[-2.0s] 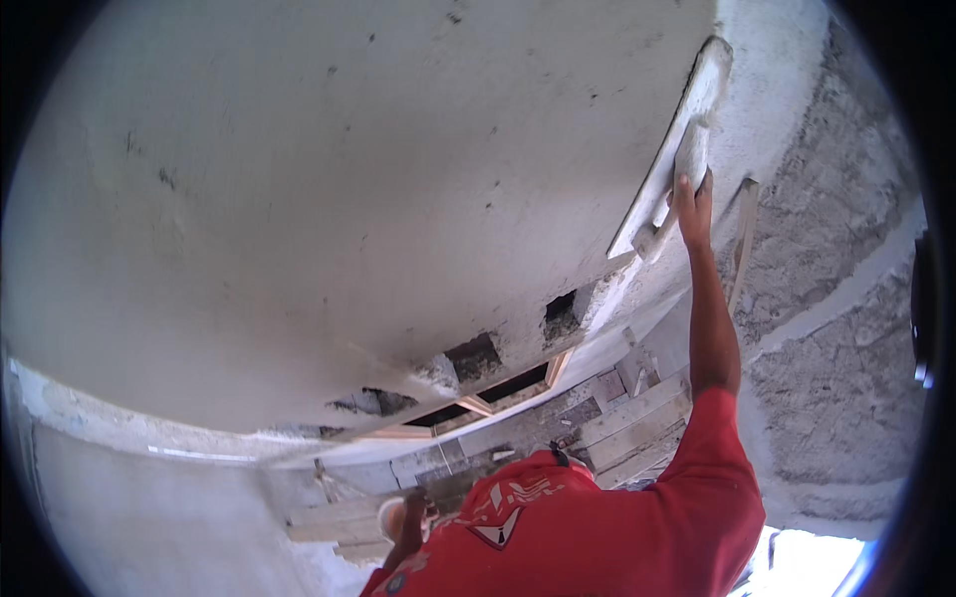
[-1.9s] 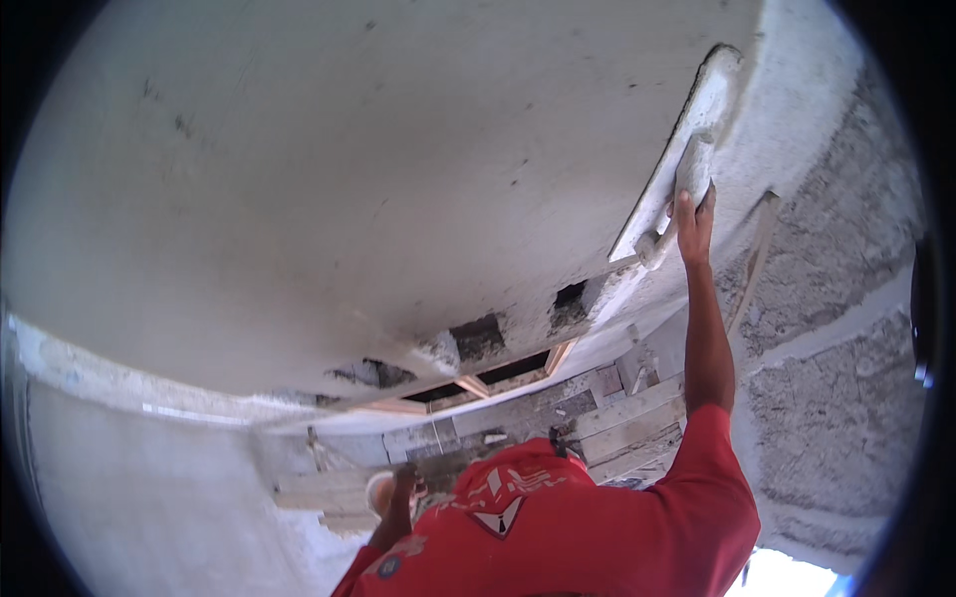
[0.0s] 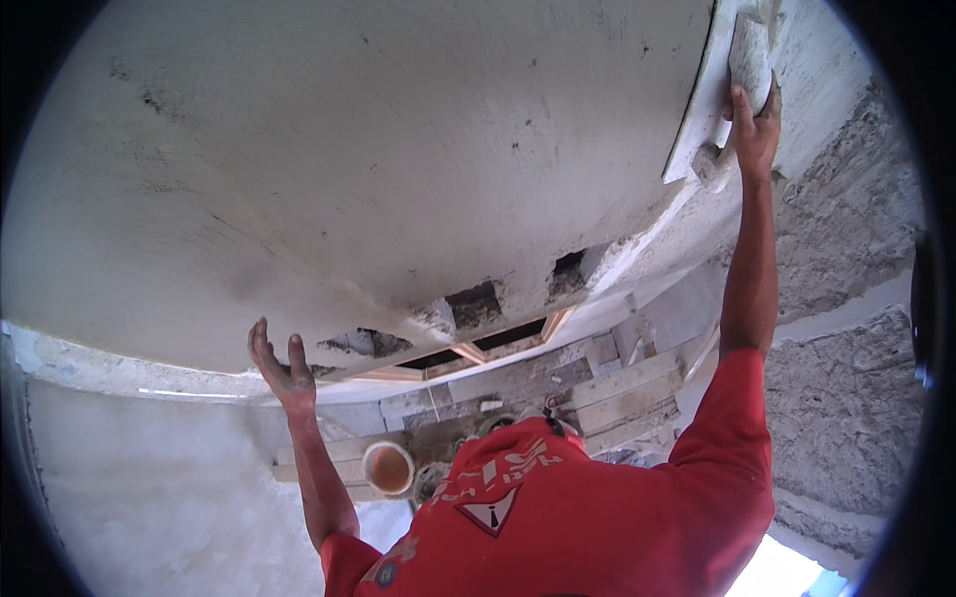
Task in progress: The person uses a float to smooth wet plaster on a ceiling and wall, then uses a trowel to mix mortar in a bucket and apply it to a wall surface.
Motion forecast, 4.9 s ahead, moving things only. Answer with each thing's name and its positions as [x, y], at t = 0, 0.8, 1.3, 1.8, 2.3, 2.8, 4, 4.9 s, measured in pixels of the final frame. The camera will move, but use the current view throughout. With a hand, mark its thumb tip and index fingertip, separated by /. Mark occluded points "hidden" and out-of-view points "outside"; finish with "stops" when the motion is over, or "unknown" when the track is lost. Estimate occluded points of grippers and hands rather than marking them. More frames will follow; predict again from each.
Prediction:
long white plastering float: [720, 75] [668, 182] [579, 172] [340, 193] outside [699, 61] [743, 65] outside
left hand: [295, 337]/[265, 321] [364, 432]/[349, 416] [380, 433]/[365, 417] [394, 431]/[379, 419] [393, 418]/[376, 402] [250, 289]/[170, 259] [175, 142]/[103, 122] [190, 151]/[101, 147]
right hand: [736, 86]/[753, 73] [657, 215]/[675, 202] [560, 228]/[585, 199] [386, 277]/[391, 218] [570, 79]/[619, 41] [709, 99]/[726, 91] [750, 104]/[769, 93] [535, 41]/outside

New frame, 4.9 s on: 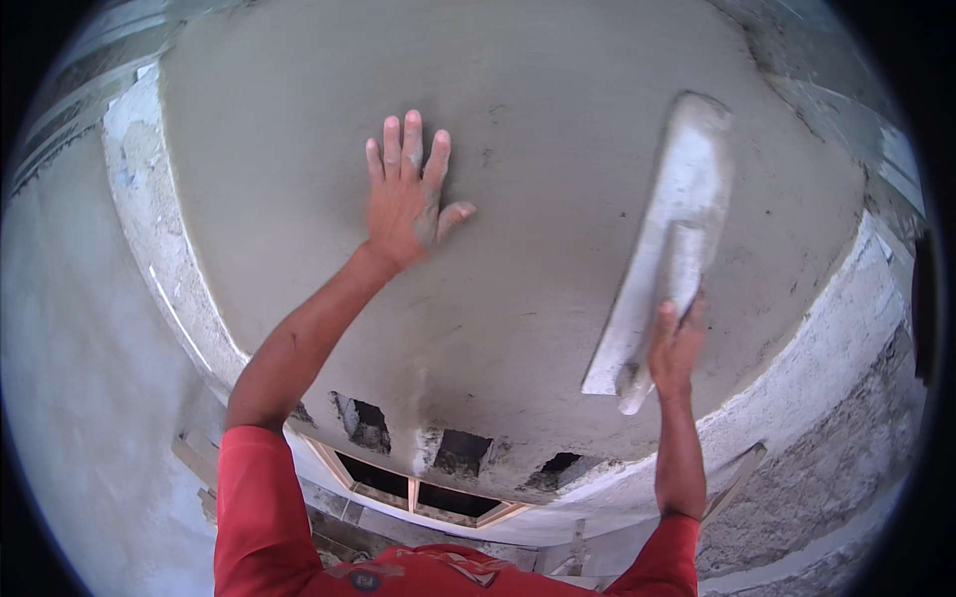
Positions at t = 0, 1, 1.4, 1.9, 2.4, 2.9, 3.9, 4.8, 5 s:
long white plastering float: [669, 246] [484, 179] [502, 176] [499, 292] [489, 219] [450, 341] [452, 256] [356, 446] [376, 487]
left hand: [474, 204]/[440, 130] [330, 393]/[297, 366] [313, 415]/[286, 387] [323, 422]/[298, 393] [313, 444]/[295, 421] [334, 455]/[321, 433] [332, 471]/[321, 454] [304, 502]/[291, 487] [323, 519]/[312, 503]
right hand: [667, 299]/[695, 277] [475, 228]/[523, 188] [502, 209]/[548, 182] [481, 346]/[526, 319] [481, 249]/[530, 222] [424, 385]/[461, 365] [443, 244]/[498, 211] [382, 479]/[381, 452] [398, 507]/[397, 479]

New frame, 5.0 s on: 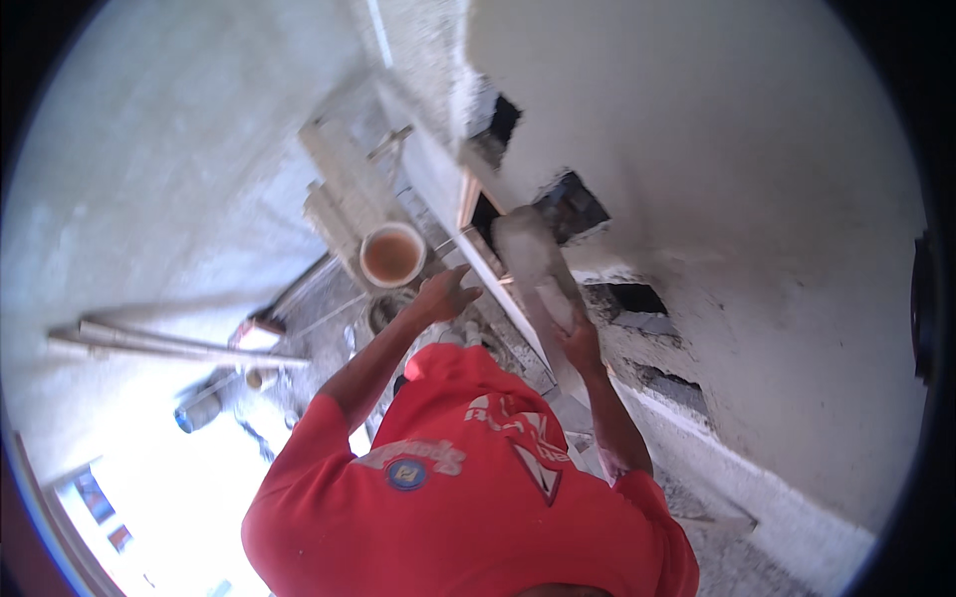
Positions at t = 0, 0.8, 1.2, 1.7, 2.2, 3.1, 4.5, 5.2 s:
long white plastering float: [545, 291] [558, 356] [573, 432] [548, 505] [544, 524] [605, 504] [555, 540] [564, 545]
left hand: [472, 297]/[466, 271] [378, 369]/[373, 374] [404, 310]/[395, 308] [483, 308]/[478, 300] [529, 337]/[527, 322] [504, 369]/[492, 358] [529, 348]/[517, 340] [553, 383]/[542, 373]
right hand: [553, 326]/[571, 298] [563, 381]/[574, 360] [560, 444]/[573, 428] [529, 500]/[532, 499] [523, 517]/[520, 520] [590, 504]/[588, 505] [536, 532]/[536, 533] [544, 538]/[539, 538]

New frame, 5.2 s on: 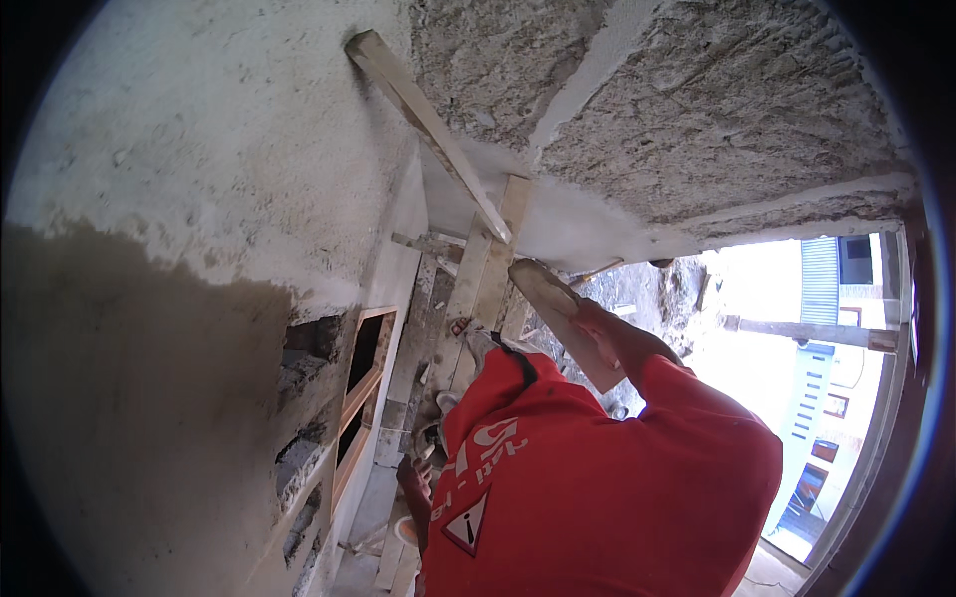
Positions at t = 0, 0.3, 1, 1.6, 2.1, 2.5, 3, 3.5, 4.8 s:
long white plastering float: [565, 318] [581, 319] [594, 317] [542, 222] [502, 197] [483, 208] stops
left hand: [404, 454]/[407, 453] [398, 437]/[400, 435] [386, 436]/[386, 437] [429, 453]/[425, 464] [429, 437]/[431, 444] [452, 433]/[457, 438] [452, 431]/[453, 430] [467, 431]/[471, 433] [527, 409]/[532, 403]
right hand: [570, 322]/[574, 317] [584, 325]/[588, 320] [609, 329]/[612, 326] [567, 248]/[569, 246] [516, 208]/[516, 205] [527, 208]/[532, 194] [493, 272]/[495, 265] [476, 226]/[484, 227] [447, 223]/[441, 222]

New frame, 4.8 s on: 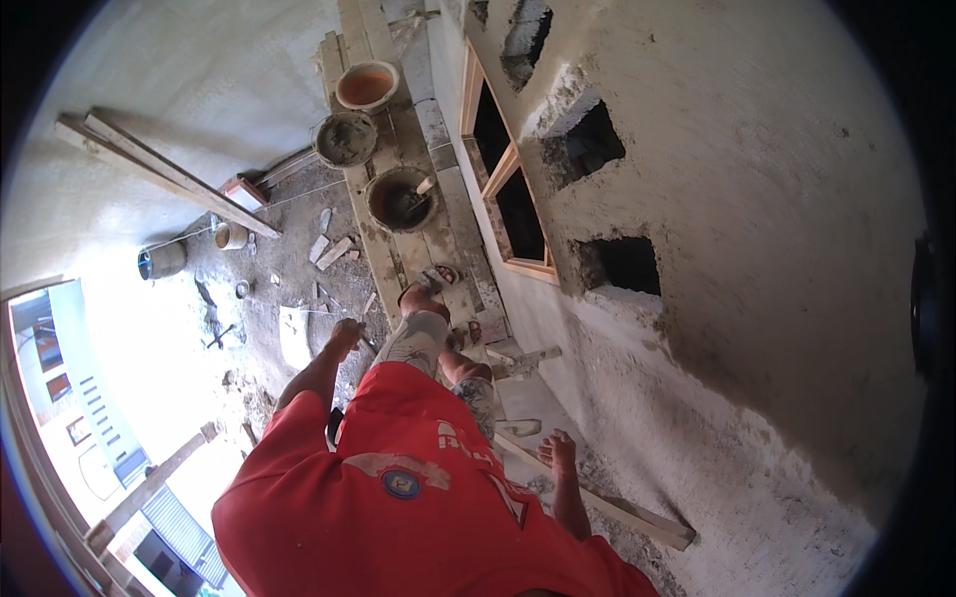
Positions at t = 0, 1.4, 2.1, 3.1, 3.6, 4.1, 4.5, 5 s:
left hand: [365, 322]/[363, 327] [310, 303]/[307, 298] [341, 239]/[334, 236] [388, 156]/[378, 153] [382, 164]/[372, 161] [357, 210]/[356, 211] stops
right hand: [551, 436]/[553, 428] [533, 335]/[535, 350] [502, 262]/[499, 254] [477, 211]/[479, 203] [472, 207]/[470, 201] [422, 138]/[425, 131] [394, 88]/[408, 94] [394, 93]/[398, 91]

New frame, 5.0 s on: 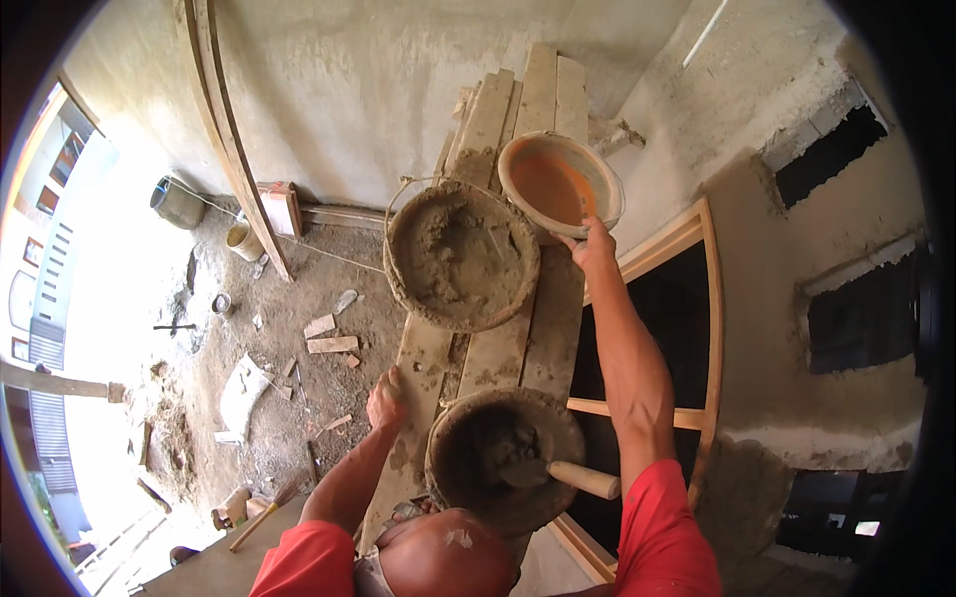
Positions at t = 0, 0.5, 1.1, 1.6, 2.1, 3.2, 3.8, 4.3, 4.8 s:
orange water bucket with pale rim: [560, 185] [631, 281] [630, 376] [605, 393] [594, 423] [594, 205] [564, 186] [567, 196] [567, 196]
trowel with wooden handle: [560, 475] [560, 475] [560, 475] [560, 475] [560, 475] [560, 475] [560, 475] [547, 475] [580, 478]
left hand: [393, 367]/[390, 370] [397, 365]/[392, 369] [396, 363]/[395, 367] [397, 362]/[395, 368] [397, 361]/[395, 369] [399, 365]/[397, 371] [398, 369]/[395, 372] [399, 359]/[400, 365] [420, 448]/[430, 417]
right hand: [584, 215]/[583, 215] [674, 320]/[674, 307] [699, 427]/[700, 394] [697, 441]/[699, 396] [697, 465]/[701, 417] [626, 238]/[628, 233] [595, 221]/[588, 229] [564, 489]/[570, 482] [609, 485]/[610, 475]

